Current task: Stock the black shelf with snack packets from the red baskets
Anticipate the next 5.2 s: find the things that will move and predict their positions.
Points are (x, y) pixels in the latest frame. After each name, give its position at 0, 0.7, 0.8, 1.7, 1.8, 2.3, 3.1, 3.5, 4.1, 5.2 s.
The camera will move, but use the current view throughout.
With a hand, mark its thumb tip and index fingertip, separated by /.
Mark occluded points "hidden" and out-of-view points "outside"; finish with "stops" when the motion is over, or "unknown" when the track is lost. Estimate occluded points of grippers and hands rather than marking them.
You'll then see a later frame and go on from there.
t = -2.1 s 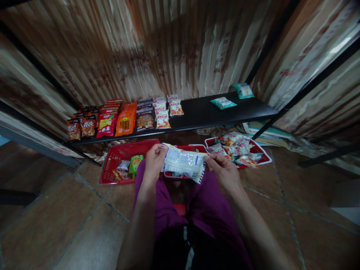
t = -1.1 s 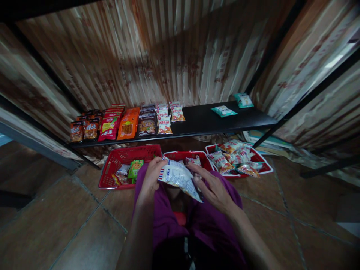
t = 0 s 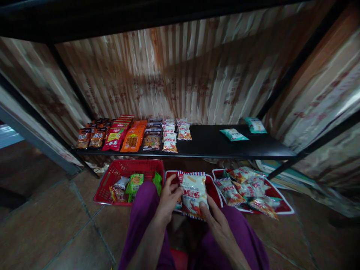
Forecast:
white snack packet with striped edges: (193, 195) (195, 143) (194, 139) (187, 135) stops
left hand: (185, 187)/(177, 177) (190, 150)/(188, 145) (190, 145)/(188, 140) (188, 147)/(187, 138) (188, 147)/(187, 139) (188, 149)/(188, 140) stops
right hand: (201, 202)/(198, 192) (202, 146)/(203, 144) (199, 142)/(202, 139) (190, 138)/(192, 137) (190, 138)/(191, 137) (189, 140)/(191, 138) (198, 135)/(200, 134) (194, 123)/(192, 123) (190, 122)/(188, 123) unknown

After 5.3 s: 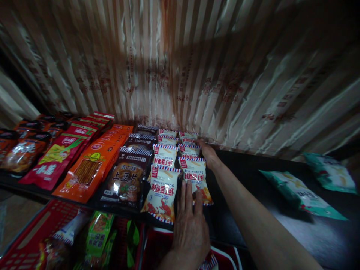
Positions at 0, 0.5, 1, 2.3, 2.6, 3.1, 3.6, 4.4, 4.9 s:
left hand: (197, 220)/(200, 192) (198, 220)/(200, 192) (197, 220)/(200, 192) (197, 219)/(201, 194) (197, 219)/(201, 195) (196, 218)/(199, 195) outside outside outside
right hand: (198, 140)/(194, 143) (199, 141)/(195, 143) (205, 145)/(200, 145) (221, 163)/(211, 159) (219, 168)/(208, 163) (221, 192)/(213, 182) outside/(253, 261) (219, 252)/(221, 249) outside

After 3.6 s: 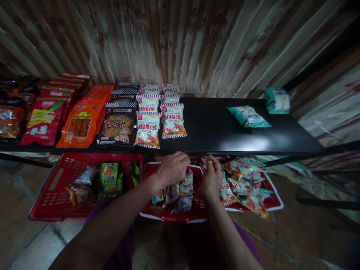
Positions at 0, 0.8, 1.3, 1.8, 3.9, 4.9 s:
left hand: (184, 165)/(187, 166) (173, 181)/(176, 181) (169, 201)/(173, 199) unknown
right hand: (210, 160)/(210, 156) (190, 156)/(192, 156) (188, 169)/(188, 167) (188, 173)/(186, 172) (203, 180)/(195, 178) (197, 163)/(194, 164)

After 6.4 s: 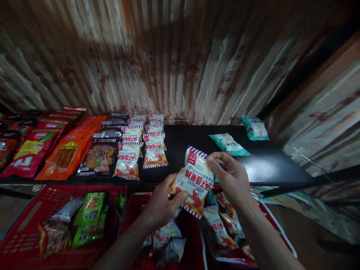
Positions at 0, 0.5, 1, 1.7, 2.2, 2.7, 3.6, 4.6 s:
white snack packet with striped edges: (193, 181) (180, 163) (170, 153) (172, 157) (169, 157) (171, 160) (180, 173) (194, 193)
left hand: (187, 193)/(185, 178) (174, 174)/(171, 168) (167, 172)/(162, 158) (163, 169)/(165, 164) (162, 166)/(168, 165) (165, 168)/(168, 162) (180, 195)/(173, 175) (185, 209)/(186, 196)
right hand: (207, 158)/(209, 162) (200, 161)/(199, 152) (178, 174)/(178, 167) (178, 176)/(180, 168) (176, 178)/(177, 166) (187, 167)/(181, 161) (192, 162)/(188, 156) (204, 166)/(203, 164)

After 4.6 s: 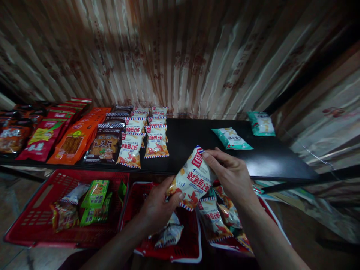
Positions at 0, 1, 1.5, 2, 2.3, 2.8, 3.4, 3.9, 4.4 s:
white snack packet with striped edges: (191, 180) (180, 152) (166, 155) (182, 169) (192, 181) (193, 180) (184, 167) (184, 167) (181, 180)
left hand: (182, 194)/(184, 183) (165, 170)/(154, 153) (175, 174)/(165, 154) (183, 185)/(179, 163) (189, 199)/(187, 172) (188, 197)/(186, 171) (180, 181)/(176, 164) (175, 183)/(173, 168) (172, 203)/(170, 189)
right hand: (203, 154)/(202, 153) (183, 166)/(187, 148) (172, 187)/(171, 159) (199, 156)/(200, 143) (200, 157)/(198, 158) (202, 153)/(201, 155) (204, 151)/(205, 143) (202, 154)/(204, 144) (196, 163)/(196, 153)

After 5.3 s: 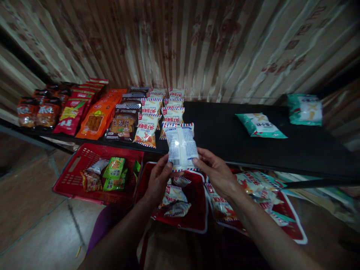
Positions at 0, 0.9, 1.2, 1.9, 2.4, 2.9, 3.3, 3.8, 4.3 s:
white snack packet with striped edges: (182, 147) (185, 149) (188, 146) (192, 139) (173, 127) (173, 130) stops
left hand: (172, 163)/(172, 155) (187, 182)/(181, 159) (186, 182)/(189, 166) (182, 173)/(185, 155) (169, 158)/(165, 138) (171, 160)/(167, 140) (169, 160)/(169, 143) (170, 161)/(171, 141) (172, 162)/(175, 142)
right hand: (191, 159)/(190, 150) (190, 162)/(191, 145) (186, 162)/(188, 146) (197, 139)/(195, 139) (174, 132)/(179, 127) (177, 136)/(183, 126) (179, 137)/(182, 128) (178, 137)/(184, 126) (186, 133)/(190, 126)

